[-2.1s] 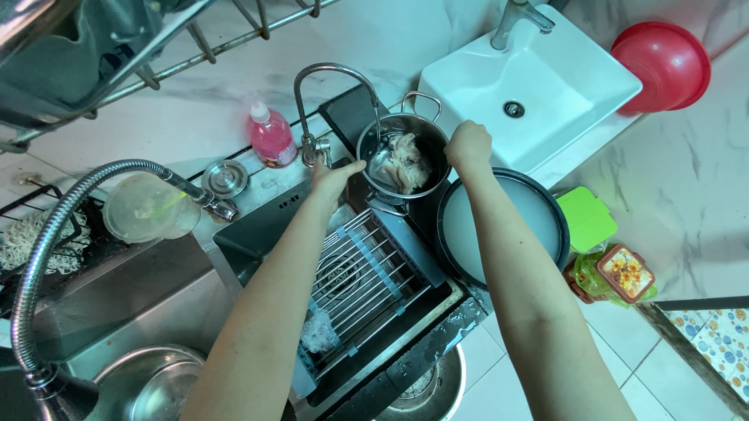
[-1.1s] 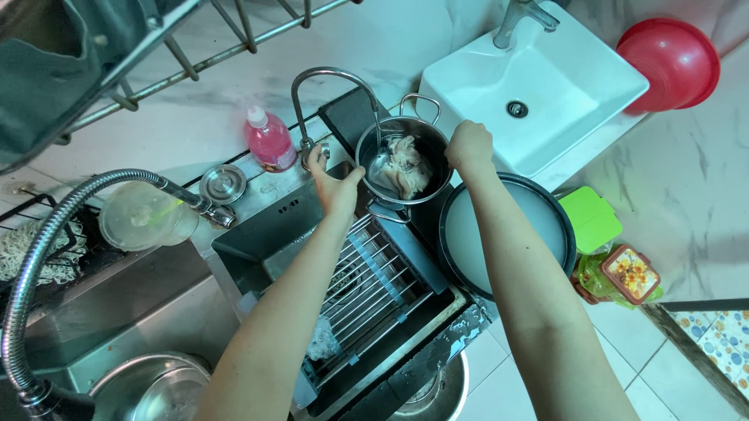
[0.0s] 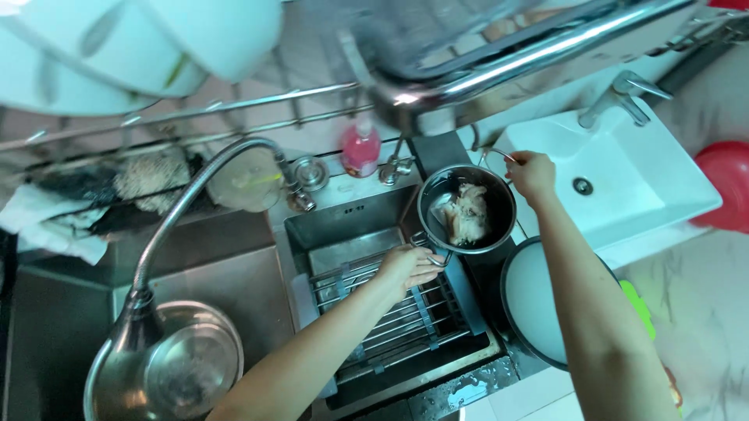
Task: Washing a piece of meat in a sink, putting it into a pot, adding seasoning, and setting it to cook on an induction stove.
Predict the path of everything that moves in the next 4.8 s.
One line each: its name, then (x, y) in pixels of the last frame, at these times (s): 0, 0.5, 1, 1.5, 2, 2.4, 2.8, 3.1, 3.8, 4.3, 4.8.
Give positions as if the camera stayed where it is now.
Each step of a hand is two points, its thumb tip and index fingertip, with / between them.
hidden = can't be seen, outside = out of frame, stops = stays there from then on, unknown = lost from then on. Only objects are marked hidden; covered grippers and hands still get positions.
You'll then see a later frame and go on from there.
small steel two-handled pot with meat: (466, 209) (332, 378) outside outside outside outside hidden hidden outside outside hidden
light blue cloth: hidden outside outside outside outside outside outside outside outside (57, 290) hidden
left hand: (426, 253)/(432, 254) (281, 403)/(294, 415) outside outside outside outside outside outside outside outside outside
right hand: (508, 162)/(508, 159) (430, 256)/(425, 254) outside outside outside outside outside outside outside (82, 346)/(88, 334) unknown

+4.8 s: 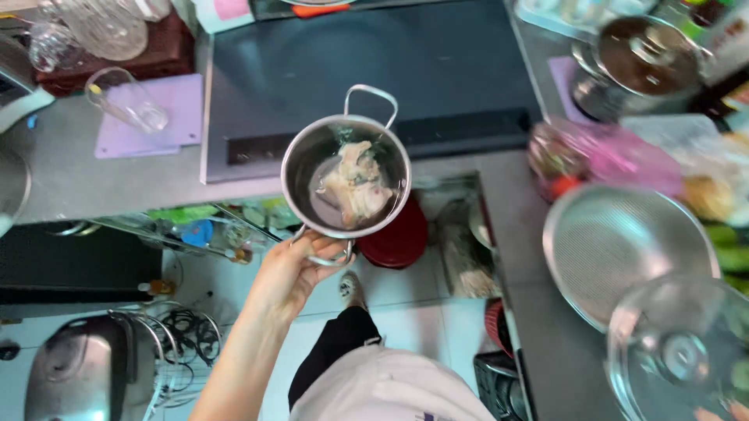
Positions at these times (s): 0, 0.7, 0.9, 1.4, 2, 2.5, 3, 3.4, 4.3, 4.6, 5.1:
small steel two-handled pot with meat: (345, 177) (178, 38) (104, 34) (96, 56) stops
glass pot lid with steel knob: (545, 283) (367, 149) (289, 107) (243, 54) (236, 46) (243, 68) stops
clear flip-lid container of beige seasoning: hidden outside outside outside outside (446, 3) (421, 13) (243, 53) (82, 105) (71, 107) (59, 118)
small plastic seasoning spoon: hidden hidden hidden hidden hidden hidden hidden (280, 86) (192, 132) (185, 128) (166, 55)
left hand: (314, 237)/(329, 228) (236, 130)/(250, 127) (186, 134)/(201, 130) (161, 114)/(176, 121) (227, 72)/(242, 70) (444, 36)/(443, 49) (417, 58)/(422, 70) (276, 143)/(286, 144) (196, 185)/(199, 170) (191, 186)/(196, 174) (182, 200)/(188, 193)

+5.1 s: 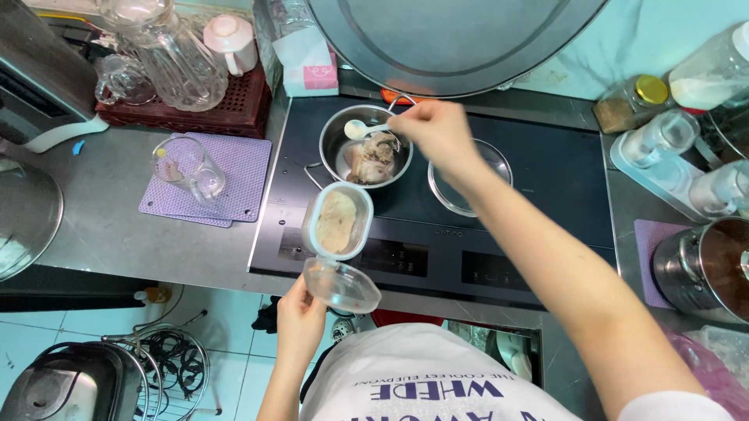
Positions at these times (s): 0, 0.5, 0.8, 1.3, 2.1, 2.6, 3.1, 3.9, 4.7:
small steel two-handled pot with meat: (365, 147) (365, 147) (365, 147) (365, 147) (365, 147) (365, 147) (365, 147) (396, 173) (385, 157)
glass pot lid with steel knob: (470, 178) (470, 178) (470, 178) (470, 178) (470, 178) (459, 188) (529, 246) (396, 168) (385, 152)
clear flip-lid container of beige seasoning: (338, 221) (320, 201) (342, 206) (519, 228) (604, 141) (709, 192) stops
small plastic seasoning spoon: (367, 129) (361, 107) (364, 151) hidden hidden hidden hidden hidden hidden
left hand: (329, 279)/(328, 267) (314, 275)/(314, 268) (326, 281)/(324, 269) (419, 258)/(420, 271) (570, 168)/(563, 170) (425, 233)/(423, 242) (438, 255)/(447, 254) (341, 198)/(327, 188) (322, 152)/(316, 136)
right hand: (391, 124)/(395, 128) (369, 129)/(373, 126) (397, 159)/(398, 156) (553, 222)/(550, 209) (623, 239)/(618, 229) (493, 237)/(485, 228) (502, 231)/(472, 230) (380, 168)/(383, 137) (443, 159)/(448, 143)

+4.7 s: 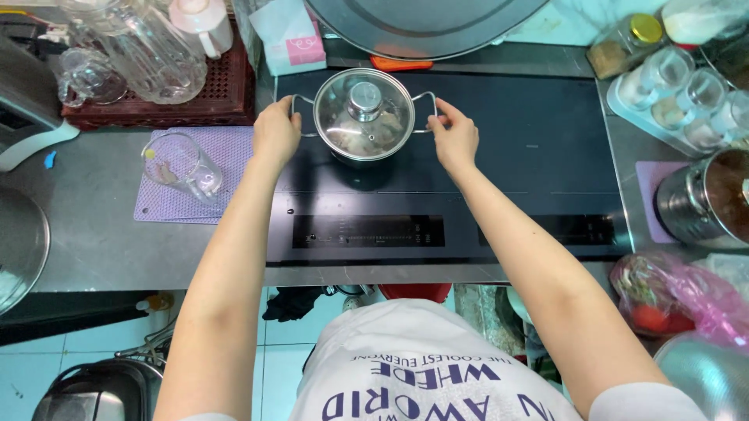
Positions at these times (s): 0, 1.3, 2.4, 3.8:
small steel two-handled pot with meat: (364, 117) (363, 156) stops
glass pot lid with steel knob: (364, 111) (363, 151) stops
left hand: (298, 114)/(291, 96) (283, 287)/(262, 266) (306, 303)/(291, 278) (315, 281)/(301, 254)
right hand: (430, 118)/(436, 100) (342, 293)/(343, 258) (414, 278)/(423, 253) (400, 278)/(404, 253)

